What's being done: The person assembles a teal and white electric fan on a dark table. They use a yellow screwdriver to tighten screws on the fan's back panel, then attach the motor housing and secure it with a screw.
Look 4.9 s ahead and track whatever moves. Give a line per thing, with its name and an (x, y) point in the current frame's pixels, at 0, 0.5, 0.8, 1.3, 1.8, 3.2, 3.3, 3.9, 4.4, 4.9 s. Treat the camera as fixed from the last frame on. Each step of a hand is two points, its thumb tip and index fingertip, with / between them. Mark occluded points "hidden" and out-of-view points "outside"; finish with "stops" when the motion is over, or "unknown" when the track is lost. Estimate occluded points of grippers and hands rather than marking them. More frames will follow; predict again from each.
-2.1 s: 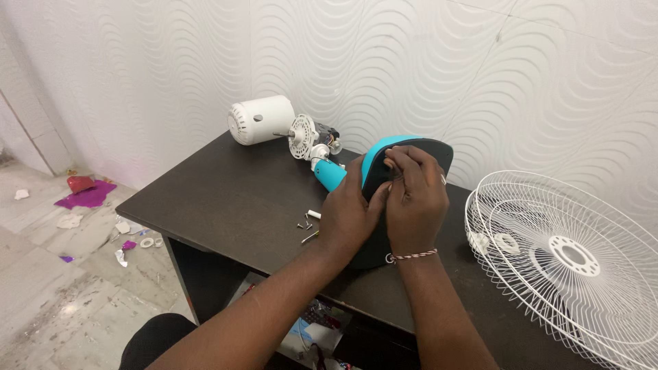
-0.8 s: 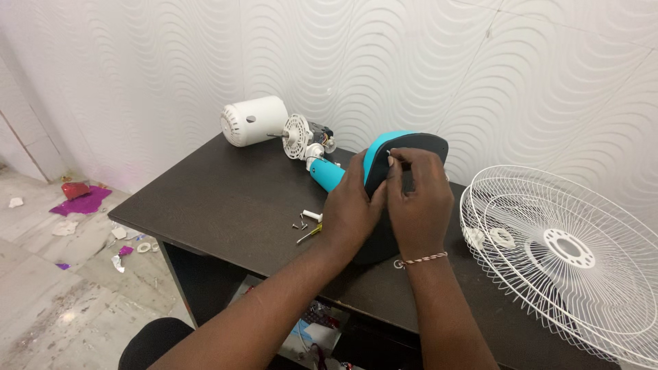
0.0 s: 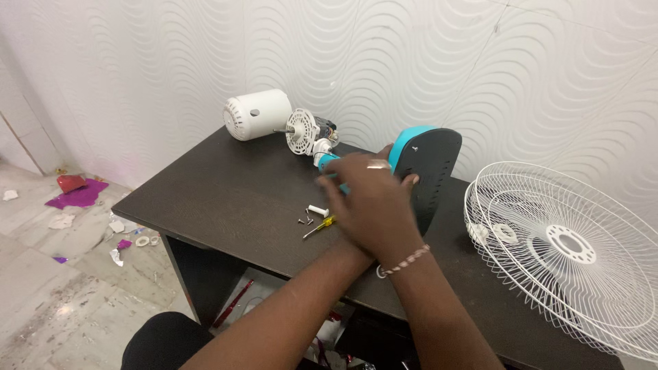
teal and white fan body with black base plate: (403, 164) (405, 180) (404, 180) (400, 182) (407, 178) (407, 183) stops
yellow screwdriver: (324, 224) hidden hidden hidden (459, 199) (475, 189) (472, 190) (469, 190) (467, 189) (465, 186)
small silver screw: (415, 148) (415, 148) (415, 148) (415, 148) (415, 148) (423, 160) stops
left hand: (421, 182)/(391, 143) (419, 188)/(393, 157) stops
right hand: (331, 186)/(333, 175) (309, 236)/(308, 229) (309, 233)/(309, 227) (286, 182)/(277, 172) (455, 146)/(442, 135) (468, 195)/(467, 180) (469, 197)/(465, 181) (466, 193)/(463, 182) (467, 195)/(463, 185) (460, 176)/(469, 179)

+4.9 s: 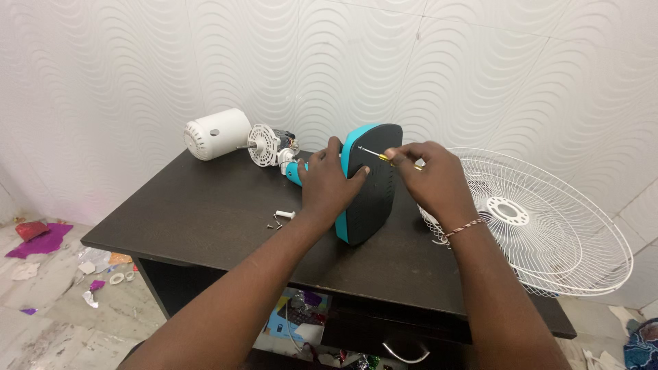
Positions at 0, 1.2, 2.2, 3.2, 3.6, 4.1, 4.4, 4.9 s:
right hand: (386, 152)/(396, 156) (405, 160)/(414, 167) (404, 154)/(417, 167) (408, 150)/(409, 160) (410, 148)/(405, 153) (396, 152)/(404, 183) (396, 162)/(407, 158) (394, 159)/(389, 183)

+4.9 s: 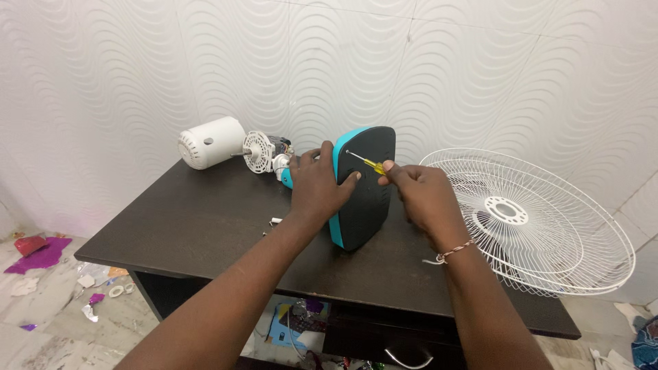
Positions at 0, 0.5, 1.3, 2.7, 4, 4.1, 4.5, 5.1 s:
yellow screwdriver: (379, 169) (389, 159) (381, 165) (386, 235) (387, 230) (388, 229) (391, 223) (391, 223)
left hand: (357, 179)/(330, 148) (357, 179)/(332, 155) (359, 182)/(331, 154) (276, 234)/(272, 225) (306, 231)/(301, 228) (313, 235)/(309, 232) (375, 230)/(370, 227) (391, 228)/(385, 229)
right hand: (386, 164)/(383, 188) (387, 166)/(397, 158) (389, 157)/(385, 181) (376, 237)/(394, 230) (376, 239)/(385, 231) (376, 241)/(382, 232) (376, 245)/(382, 229) (393, 236)/(395, 229)

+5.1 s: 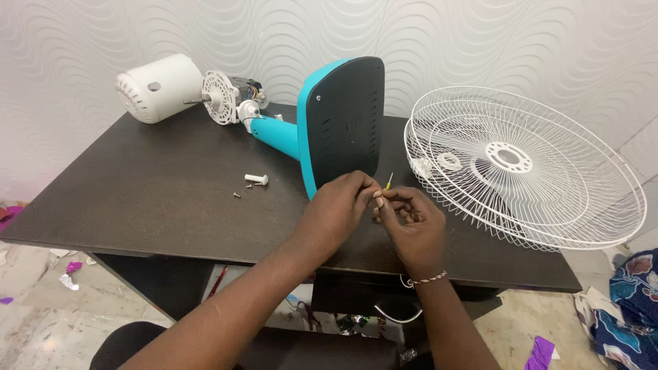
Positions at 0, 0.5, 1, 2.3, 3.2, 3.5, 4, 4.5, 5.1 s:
teal and white fan body with black base plate: (306, 135) (306, 135) (306, 136) (281, 104) (283, 104) (284, 106) (295, 109) (299, 111) (302, 107)
yellow screwdriver: (388, 186) (388, 186) (388, 186) (388, 186) (388, 186) (388, 186) (388, 186) (388, 186) (372, 193)
small silver screw: (376, 196) (376, 172) (371, 149) (349, 158) (352, 169) stops
left hand: (377, 193)/(371, 194) (342, 219)/(341, 229) (328, 210)/(305, 206) (345, 164)/(326, 156) (344, 163)/(335, 157) (345, 163)/(334, 158) (350, 165)/(343, 164) (351, 167)/(342, 167) (353, 166)/(335, 165)
right hand: (380, 201)/(382, 193) (376, 177)/(378, 177) (371, 150)/(374, 157) (351, 154)/(355, 161) (358, 165)/(353, 172) (356, 167)/(354, 172) (357, 170)/(357, 170) (355, 172)/(358, 169) (378, 218)/(374, 202)

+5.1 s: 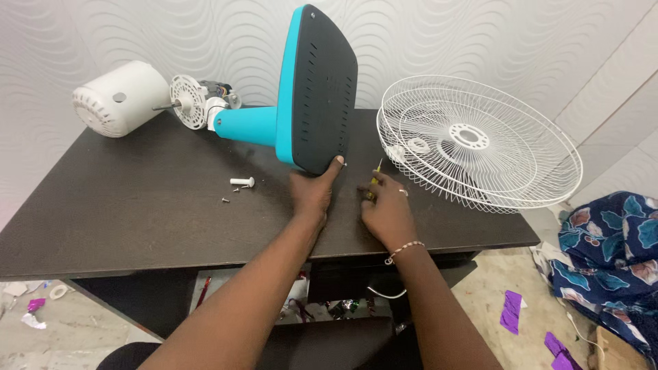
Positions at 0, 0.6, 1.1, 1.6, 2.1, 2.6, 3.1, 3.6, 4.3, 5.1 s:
yellow screwdriver: (374, 181) (388, 174) (381, 170) (381, 169) (379, 170) (374, 173) (377, 162) stops
right hand: (369, 206)/(363, 192) (408, 174)/(414, 166) (405, 171)/(410, 166) (405, 171)/(411, 166) (402, 170)/(413, 158) (397, 167)/(396, 160) (388, 154)/(404, 140) (385, 159)/(403, 146) (392, 156)/(403, 141) (389, 157)/(406, 141)

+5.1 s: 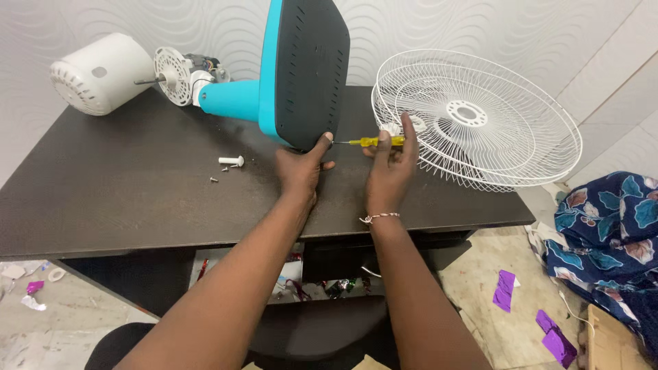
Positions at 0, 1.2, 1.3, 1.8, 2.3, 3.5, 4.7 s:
right hand: (385, 134)/(403, 116) (382, 131)/(387, 119) (379, 136)/(397, 114) (378, 135)/(404, 110) (370, 134)/(382, 125) (371, 133)/(383, 126) (365, 132)/(373, 132)

